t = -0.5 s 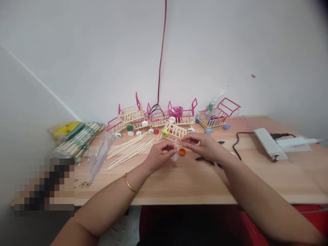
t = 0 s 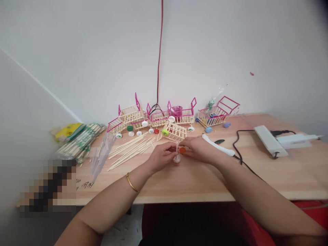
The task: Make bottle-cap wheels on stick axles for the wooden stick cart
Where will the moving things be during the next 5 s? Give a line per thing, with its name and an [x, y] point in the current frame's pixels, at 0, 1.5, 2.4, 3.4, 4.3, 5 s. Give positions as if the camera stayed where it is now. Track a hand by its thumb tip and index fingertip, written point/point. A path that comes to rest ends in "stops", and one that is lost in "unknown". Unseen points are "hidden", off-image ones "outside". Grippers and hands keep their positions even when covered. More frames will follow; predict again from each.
left hand: [179, 153]/[180, 152] [175, 146]/[173, 144] [177, 148]/[176, 147] [178, 152]/[177, 144] [177, 150]/[177, 151] [176, 159]/[175, 158]
right hand: [183, 152]/[180, 148] [182, 158]/[178, 154] [187, 152]/[182, 149] [184, 145]/[182, 143] [178, 147]/[173, 143] [178, 145]/[176, 147]

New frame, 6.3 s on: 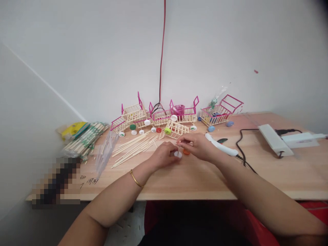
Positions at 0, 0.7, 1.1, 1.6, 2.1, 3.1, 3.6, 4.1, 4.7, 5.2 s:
wooden stick axle with white bottle cap: [178, 152] [179, 153] [179, 153] [180, 152] [178, 152] [177, 138] [173, 136] stops
left hand: [178, 158]/[177, 155] [178, 159]/[181, 151] [178, 158]/[177, 155] [178, 157]/[180, 151] [179, 158]/[179, 153] [175, 143]/[177, 135] [169, 137]/[172, 135] [169, 137]/[170, 135] [171, 139]/[171, 137] [170, 137]/[173, 138]
right hand: [180, 144]/[178, 145] [181, 144]/[179, 145] [180, 147]/[179, 148] [180, 145]/[180, 147] [180, 145]/[179, 147] [187, 133]/[186, 133] [188, 134]/[187, 129] [187, 138]/[185, 138] stops

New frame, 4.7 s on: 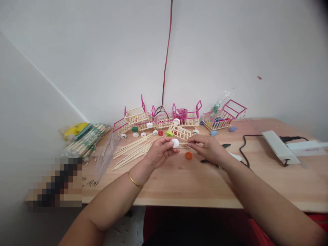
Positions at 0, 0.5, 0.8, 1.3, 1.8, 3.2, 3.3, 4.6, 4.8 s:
left hand: [174, 143]/[174, 141] [172, 141]/[175, 142] [173, 142]/[175, 141] [174, 143]/[176, 142] [168, 138]/[173, 141] [173, 148]/[177, 146] [173, 149]/[177, 148] [177, 148]/[179, 141] [179, 152]/[182, 143]

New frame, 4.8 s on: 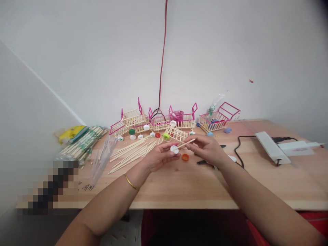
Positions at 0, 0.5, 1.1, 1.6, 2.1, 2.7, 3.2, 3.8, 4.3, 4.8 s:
wooden stick axle with white bottle cap: [176, 148] [177, 151] [180, 156] [177, 149] [169, 144] [168, 145] [168, 142] [181, 122] [175, 134] [172, 140]
left hand: [176, 154]/[178, 144] [180, 159]/[178, 149] [182, 164]/[183, 156] [178, 155]/[177, 147] [166, 139]/[168, 146] [166, 139]/[168, 146] [173, 148]/[172, 146] [174, 148]/[169, 154] [172, 145]/[171, 147] [172, 145]/[170, 137]
right hand: [187, 145]/[184, 144] [185, 146]/[182, 145] [183, 150]/[182, 149] [188, 143]/[187, 143] [186, 144]/[186, 144] [186, 144]/[186, 145] [187, 141]/[188, 143] [202, 128]/[201, 133] [197, 131]/[199, 141] [192, 136]/[196, 144]

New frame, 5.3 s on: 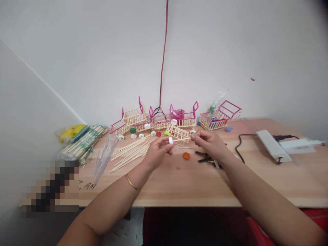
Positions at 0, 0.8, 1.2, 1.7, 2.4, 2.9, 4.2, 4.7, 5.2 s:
wooden stick axle with white bottle cap: [173, 141] [177, 152] [179, 161] [178, 152] [170, 147] [166, 139] [170, 143] [169, 143] [163, 137]
white hot glue gun: [233, 157] [233, 157] [233, 157] [233, 157] [233, 157] [233, 157] hidden [220, 144] [212, 142]
left hand: [173, 145]/[172, 139] [183, 158]/[182, 148] [181, 158]/[181, 159] [182, 162]/[182, 146] [179, 152]/[176, 148] [176, 146]/[176, 149] [178, 150]/[178, 153] [177, 150]/[178, 152] [174, 144]/[176, 148]
right hand: [191, 136]/[195, 143] [188, 140]/[192, 144] [184, 148]/[186, 149] [188, 143]/[187, 143] [184, 155]/[184, 156] [186, 151]/[183, 151] unknown

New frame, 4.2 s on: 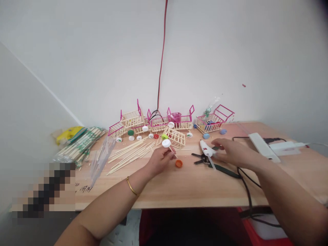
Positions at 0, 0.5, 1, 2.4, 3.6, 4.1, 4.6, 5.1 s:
wooden stick axle with white bottle cap: [167, 145] [166, 145] [161, 139] [171, 146] [172, 148] [172, 147] [173, 149] [175, 150]
white hot glue gun: hidden [214, 146] [207, 144] [198, 160] [199, 160] [208, 156] [215, 153] [215, 154]
left hand: [175, 152]/[176, 155] [175, 152]/[175, 154] [172, 146]/[173, 149] [176, 155]/[177, 154] [177, 157]/[178, 156] [176, 156]/[177, 155] [178, 157]/[178, 157] [179, 158]/[179, 159]

